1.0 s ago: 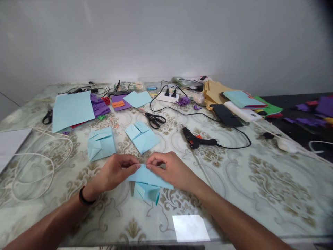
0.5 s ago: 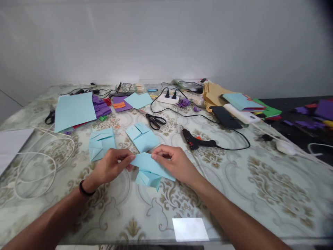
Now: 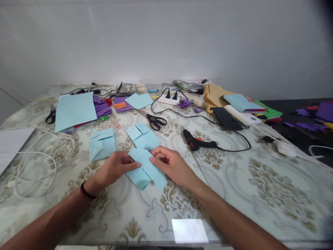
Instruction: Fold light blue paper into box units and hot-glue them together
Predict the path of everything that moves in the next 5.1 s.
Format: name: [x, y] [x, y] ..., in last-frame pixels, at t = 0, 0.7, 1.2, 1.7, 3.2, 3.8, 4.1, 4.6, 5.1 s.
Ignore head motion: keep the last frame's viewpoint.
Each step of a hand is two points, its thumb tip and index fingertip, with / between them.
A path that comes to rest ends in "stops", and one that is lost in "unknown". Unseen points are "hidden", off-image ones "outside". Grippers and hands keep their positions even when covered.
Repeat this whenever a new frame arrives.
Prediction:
light blue folded paper unit: [146, 169] [141, 177] [143, 178] [146, 181] [142, 182] [143, 185] [145, 188] [145, 194] [145, 191]
left hand: [142, 164]/[134, 170] [138, 161]/[142, 158] [137, 164]/[145, 167] [140, 165]/[145, 161] [143, 165]/[143, 171] [144, 168]/[140, 177] [147, 179]/[133, 182] [147, 182]/[137, 188] [145, 173]/[139, 183]
right hand: [149, 159]/[153, 161] [150, 160]/[144, 159] [151, 161]/[146, 155] [153, 159]/[150, 160] [144, 165]/[149, 171] [145, 165]/[149, 173] [144, 166]/[149, 174] [143, 173]/[147, 179] [146, 173]/[147, 176]

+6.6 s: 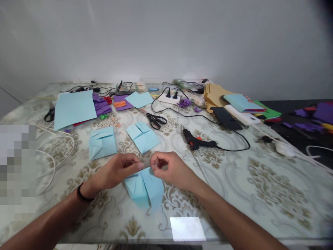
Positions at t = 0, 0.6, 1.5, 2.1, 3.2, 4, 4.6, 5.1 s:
light blue folded paper unit: [144, 186] [139, 167] [140, 172] [141, 170] [141, 180] [142, 176] [141, 176] [138, 181]
left hand: [142, 166]/[139, 171] [137, 154]/[133, 159] [141, 165]/[140, 164] [145, 166]/[138, 147] [144, 177]/[144, 171] [145, 172]/[141, 170] [144, 173]/[139, 166] [142, 180]/[141, 168]
right hand: [152, 170]/[152, 170] [157, 167]/[143, 163] [146, 169]/[151, 166] [147, 161]/[150, 162] [146, 161]/[154, 175] [145, 168]/[156, 173] [145, 174]/[150, 176] [147, 172]/[152, 175]

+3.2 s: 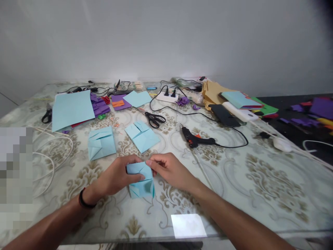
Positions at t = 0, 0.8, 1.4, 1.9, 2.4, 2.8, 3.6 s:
light blue folded paper unit: [141, 179] [142, 175] [140, 175] [138, 181] [140, 179] [140, 172] [137, 160]
left hand: [144, 176]/[143, 170] [144, 172]/[140, 170] [143, 173]/[139, 165] [142, 179]/[140, 167] [144, 173]/[134, 178] [144, 170]/[139, 175] [137, 156]/[135, 166]
right hand: [145, 161]/[154, 174] [145, 168]/[156, 172] [144, 173]/[150, 176] [146, 171]/[151, 174] [146, 168]/[152, 171] [145, 164]/[155, 168] [143, 175]/[151, 172]

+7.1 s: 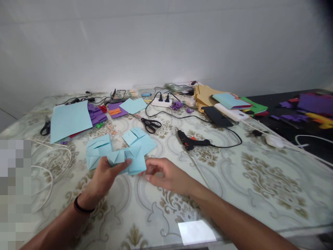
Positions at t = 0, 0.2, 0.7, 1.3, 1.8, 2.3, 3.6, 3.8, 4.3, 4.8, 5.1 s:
light blue folded paper unit: [128, 160] [133, 167] [140, 175] [144, 179] [146, 175] [149, 178] [147, 179] [145, 177] [143, 176] [147, 174] [143, 176]
left hand: [131, 160]/[130, 163] [135, 167]/[133, 171] [142, 175]/[140, 177] [141, 170]/[139, 181] [140, 170]/[134, 181] [139, 169]/[137, 176] [138, 167]/[132, 179] [138, 166]/[135, 175] [137, 165]/[133, 175] [138, 170]/[136, 177] [134, 165]/[132, 174]
right hand: [142, 177]/[146, 178] [140, 173]/[151, 177] [142, 177]/[141, 163] [143, 177]/[147, 175] [144, 173]/[145, 174] [147, 172]/[145, 169] [143, 168]/[140, 164] [147, 173]/[138, 169] [141, 181]/[140, 171] [144, 178]/[147, 176] [145, 177]/[144, 176]

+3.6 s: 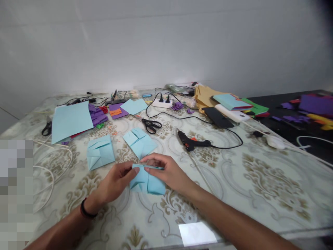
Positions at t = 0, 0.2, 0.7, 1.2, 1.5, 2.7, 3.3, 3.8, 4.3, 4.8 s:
light blue folded paper unit: [148, 179] [146, 178] [144, 176] [148, 174] [144, 177] [146, 172] [149, 165] [143, 172] [152, 167] [154, 160]
left hand: [139, 168]/[132, 179] [138, 167]/[136, 175] [137, 166]/[134, 175] [139, 171]/[137, 178] [134, 165]/[133, 174] [143, 177]/[139, 183] [141, 176]/[138, 182] [142, 179]/[140, 183] [140, 175]/[134, 180] [138, 176]/[135, 170]
right hand: [144, 169]/[140, 165] [148, 174]/[139, 170] [141, 182]/[140, 171] [145, 178]/[148, 176] [146, 177]/[144, 177] [143, 176]/[145, 177] [145, 167]/[148, 170] [142, 179]/[142, 181] [148, 167]/[155, 168] [150, 160]/[151, 158]

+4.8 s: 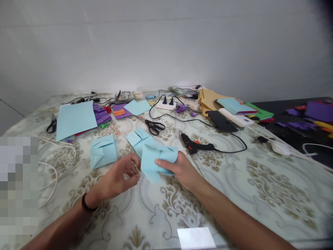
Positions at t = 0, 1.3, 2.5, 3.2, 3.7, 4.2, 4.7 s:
light blue folded paper unit: [158, 161] [141, 169] [162, 182] [159, 178] [160, 179] [154, 180] [153, 178]
black hot glue gun: [194, 145] [194, 145] [193, 146] [189, 141] [189, 147] [172, 140] [163, 135]
clear plastic ruler: [177, 131] [177, 131] [177, 131] [163, 143] [160, 150] [153, 145] [154, 147]
left hand: [142, 176]/[139, 170] [142, 168]/[139, 152] [161, 182]/[158, 165] [157, 169]/[158, 165] [159, 172]/[161, 167] [156, 167]/[156, 170] [154, 165]/[153, 170]
right hand: [155, 161]/[154, 158] [147, 175]/[145, 146] [201, 151]/[194, 144] [185, 149]/[187, 151] [181, 150]/[183, 150] [168, 144]/[162, 142] [160, 140]/[159, 144]

